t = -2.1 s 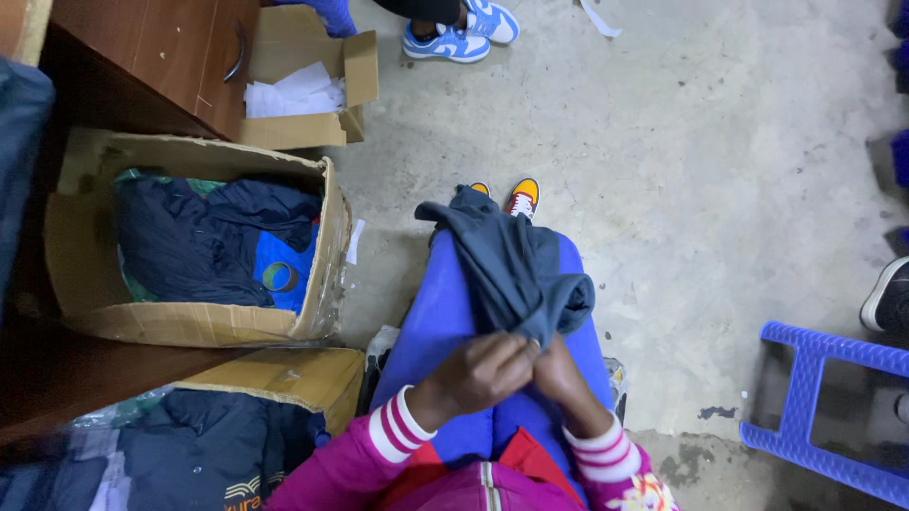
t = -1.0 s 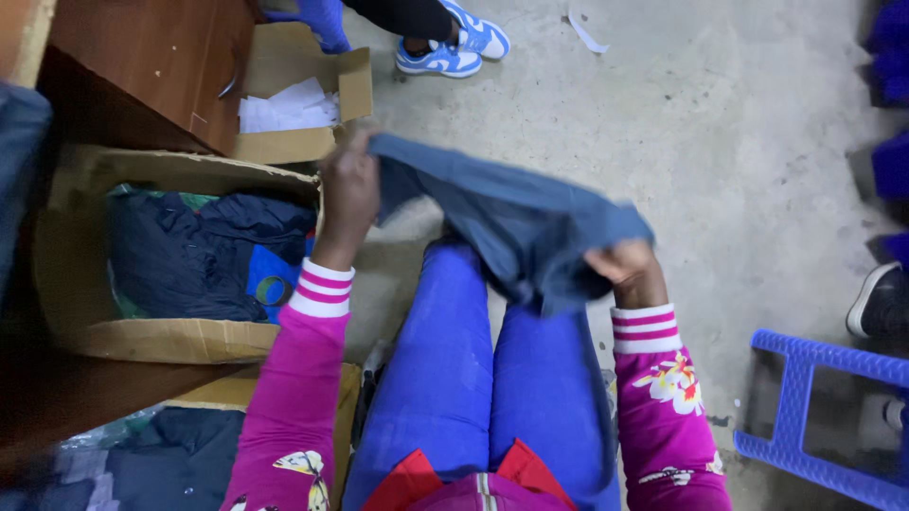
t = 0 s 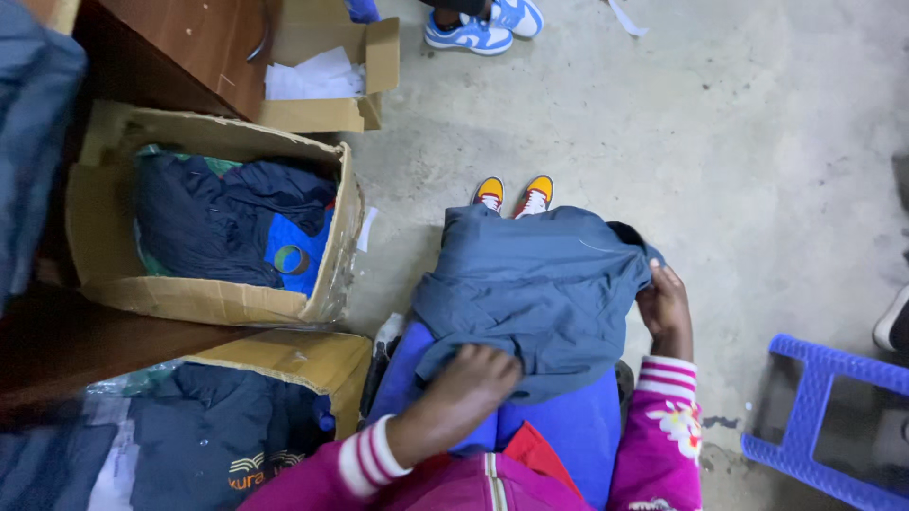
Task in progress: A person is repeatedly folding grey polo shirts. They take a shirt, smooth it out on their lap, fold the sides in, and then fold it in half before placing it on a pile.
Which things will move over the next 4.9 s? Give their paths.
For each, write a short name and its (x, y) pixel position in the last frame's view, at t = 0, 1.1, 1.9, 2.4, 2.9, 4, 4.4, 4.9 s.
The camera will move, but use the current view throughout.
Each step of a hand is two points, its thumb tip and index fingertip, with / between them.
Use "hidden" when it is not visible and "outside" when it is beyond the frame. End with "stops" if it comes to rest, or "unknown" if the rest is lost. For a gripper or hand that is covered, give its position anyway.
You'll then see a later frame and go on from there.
grey polo shirt with orange logo: (533, 295) (535, 293) (548, 291) (528, 297) (477, 337) (500, 279) (515, 263) (505, 203)
left hand: (509, 402)/(525, 377) (402, 324)/(409, 311) (347, 332)/(373, 318) (299, 331)/(310, 312) (185, 337)/(179, 336) (316, 298)/(329, 276) (321, 213)/(335, 195) (300, 176)/(295, 192)
right hand: (653, 264)/(648, 266) (648, 341)/(632, 341) (814, 330)/(804, 334) (735, 343)/(739, 338) (690, 466)/(603, 461) (658, 347)/(648, 330) (704, 270)/(695, 281) (732, 206)/(758, 222)

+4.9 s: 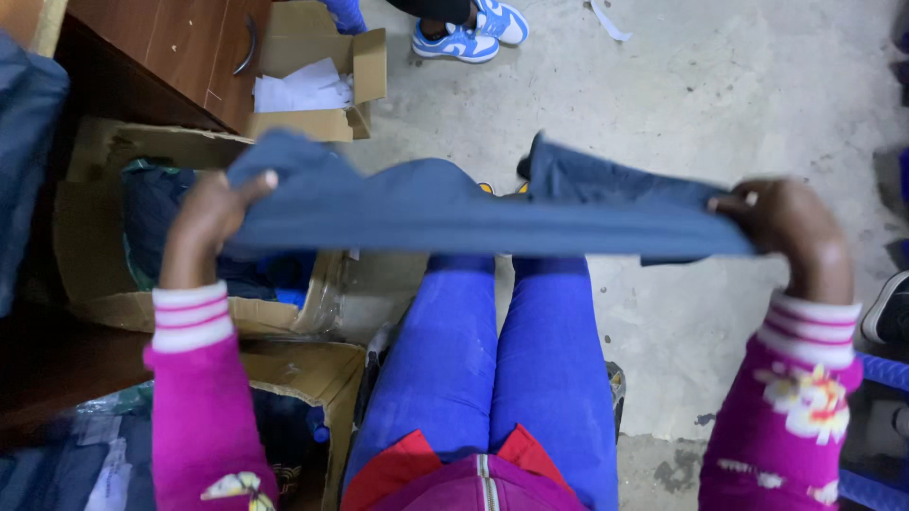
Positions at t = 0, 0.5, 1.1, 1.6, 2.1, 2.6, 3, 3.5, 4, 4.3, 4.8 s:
grey polo shirt with orange logo: (483, 210) (479, 316) (505, 318) (522, 307) (508, 309) (503, 303) (508, 306) (495, 322) (490, 274) (492, 320) (494, 325)
left hand: (277, 188)/(273, 204) (261, 331)/(250, 352) (333, 329)/(334, 329) (545, 288)/(520, 268) (534, 403)/(556, 402) (504, 384)/(518, 382) (483, 261)/(486, 246) (453, 226)/(454, 232) (394, 227)/(398, 218) (386, 318)/(393, 316) (364, 327)/(372, 319)
right hand: (706, 207)/(732, 222) (688, 360)/(708, 378) (638, 379)/(644, 386) (530, 359)/(501, 358) (632, 322)/(586, 322) (614, 330)/(619, 321) (569, 274)/(565, 252) (538, 240)/(547, 249) (626, 196)/(627, 198) (639, 345)/(631, 341) (615, 325)/(611, 347)

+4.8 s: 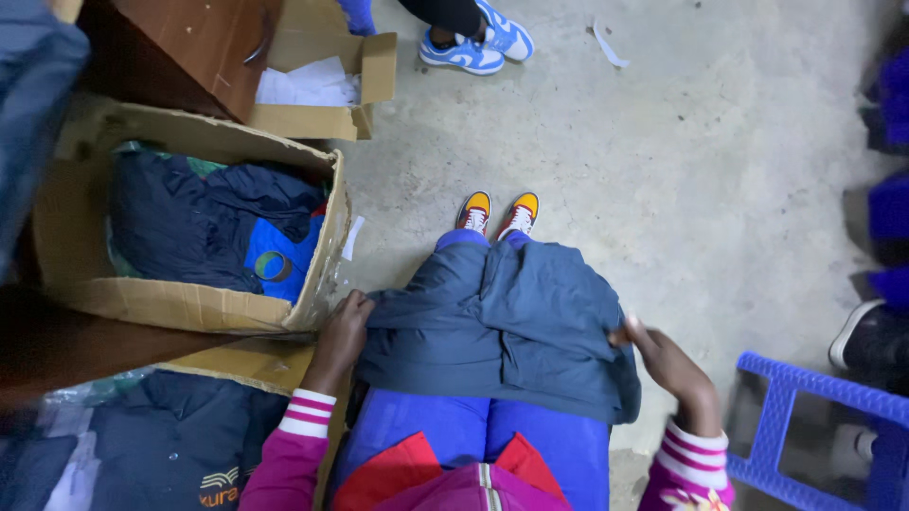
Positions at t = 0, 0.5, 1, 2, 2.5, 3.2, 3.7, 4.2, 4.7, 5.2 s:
grey polo shirt with orange logo: (497, 329) (493, 328) (486, 326) (482, 322) (445, 310) (496, 323) (509, 323) (501, 320) (588, 350) (567, 356)
left hand: (364, 325)/(372, 317) (347, 349)/(360, 323) (347, 414)/(349, 434) (384, 285)/(384, 251) (305, 278)/(288, 258) (460, 378)/(479, 355) (404, 296)/(412, 295) (359, 289)/(347, 235) (565, 316)/(531, 255) (591, 299)/(597, 282)
right hand: (617, 334)/(609, 357) (601, 363)/(633, 374) (536, 319)/(557, 274) (435, 342)/(451, 296) (433, 345)/(449, 297) (505, 309)/(510, 276) (431, 351)/(446, 303) (434, 364)/(454, 301) (502, 457)/(481, 417) (606, 434)/(595, 432)

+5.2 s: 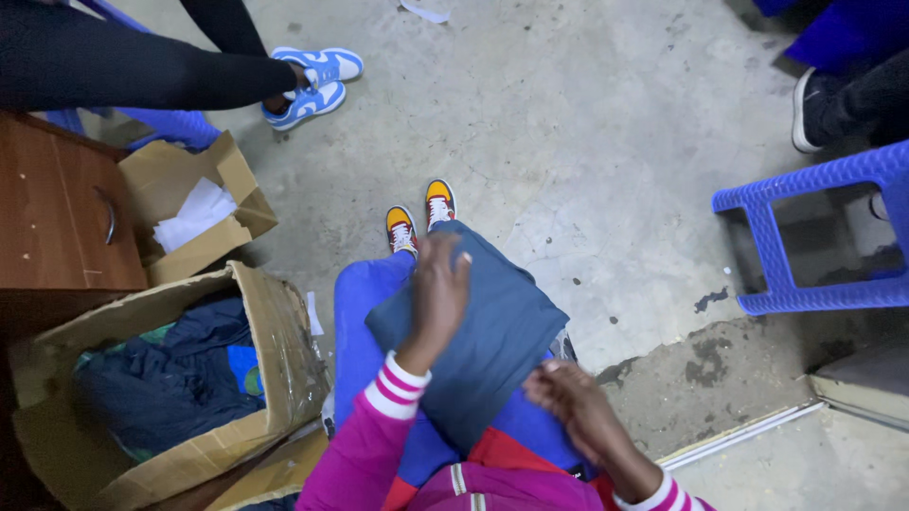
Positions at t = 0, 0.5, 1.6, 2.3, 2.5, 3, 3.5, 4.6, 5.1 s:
grey polo shirt with orange logo: (473, 329) (450, 299) (402, 316) (428, 320) (431, 321) (423, 320) (415, 328) (408, 318) (402, 327)
left hand: (466, 267)/(460, 250) (419, 267)/(416, 248) (384, 411)/(382, 380) (356, 307)/(361, 296) (363, 304)/(364, 292) (352, 293)/(354, 292) (335, 307)/(329, 306) (339, 364)/(354, 331) (374, 321)/(387, 318)
right hand: (548, 375)/(542, 377) (506, 303)/(502, 278) (491, 343)/(475, 329) (456, 286)/(475, 274) (475, 285)/(491, 283) (484, 281)/(485, 285) (477, 299)/(482, 295) (468, 292)/(488, 289) (451, 313)/(453, 282)

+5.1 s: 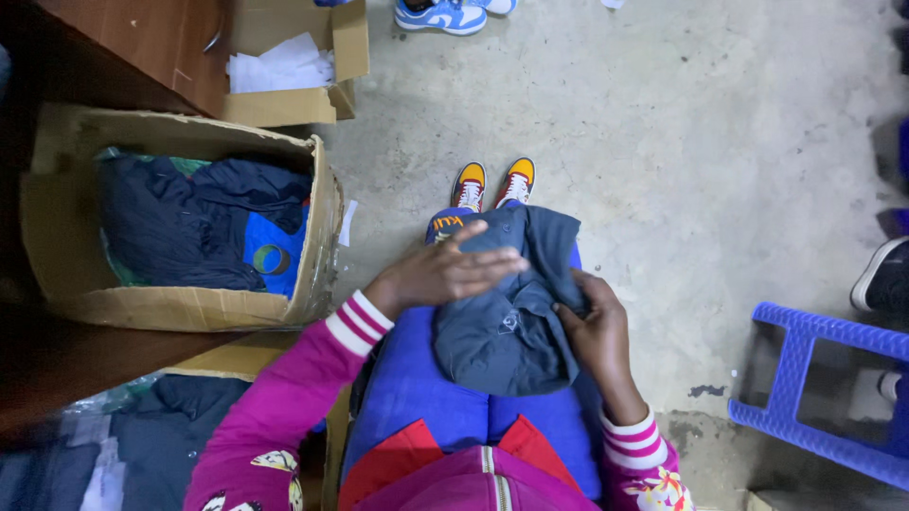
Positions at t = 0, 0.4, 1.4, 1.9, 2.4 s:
grey polo shirt with orange logo: (508, 301) (483, 328) (127, 493) outside outside
left hand: (494, 285)/(507, 288) (484, 338)/(515, 331) (167, 486)/(165, 473) outside outside
right hand: (556, 309)/(572, 280) (518, 340)/(512, 340) (408, 337)/(397, 320) (438, 286)/(433, 269) (444, 294)/(437, 280)

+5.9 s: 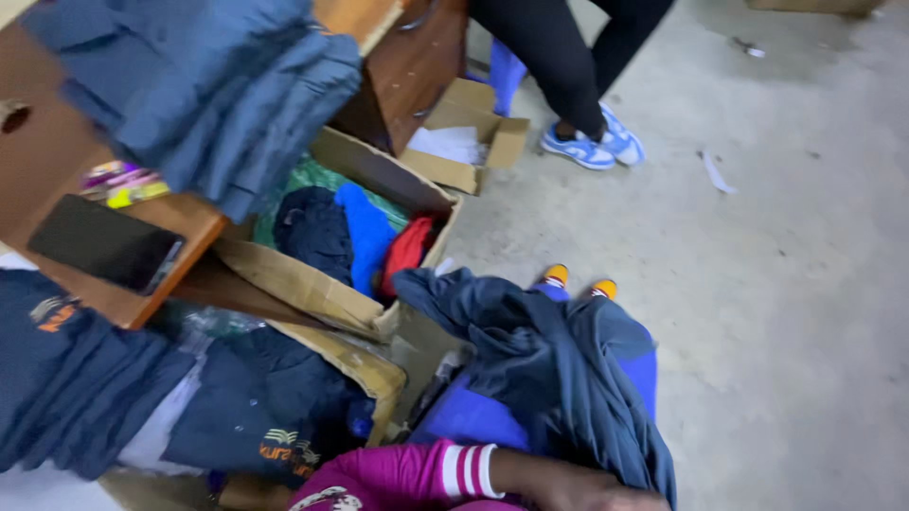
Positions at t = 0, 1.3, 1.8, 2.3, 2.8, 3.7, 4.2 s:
grey polo shirt: (561, 369) (578, 389) (599, 384) (602, 397) (599, 376) (607, 378) (613, 379)
left hand: outside (539, 381)/(539, 387) (538, 402)/(529, 394) (524, 425)/(522, 415) (518, 364)/(517, 342) (542, 413)/(535, 413) (583, 457)/(575, 462)
right hand: (539, 396)/(532, 378) (679, 427)/(696, 417) (590, 485)/(616, 457) (701, 453)/(691, 458) (612, 429)/(612, 406) (619, 474)/(603, 460) (588, 479)/(584, 469)

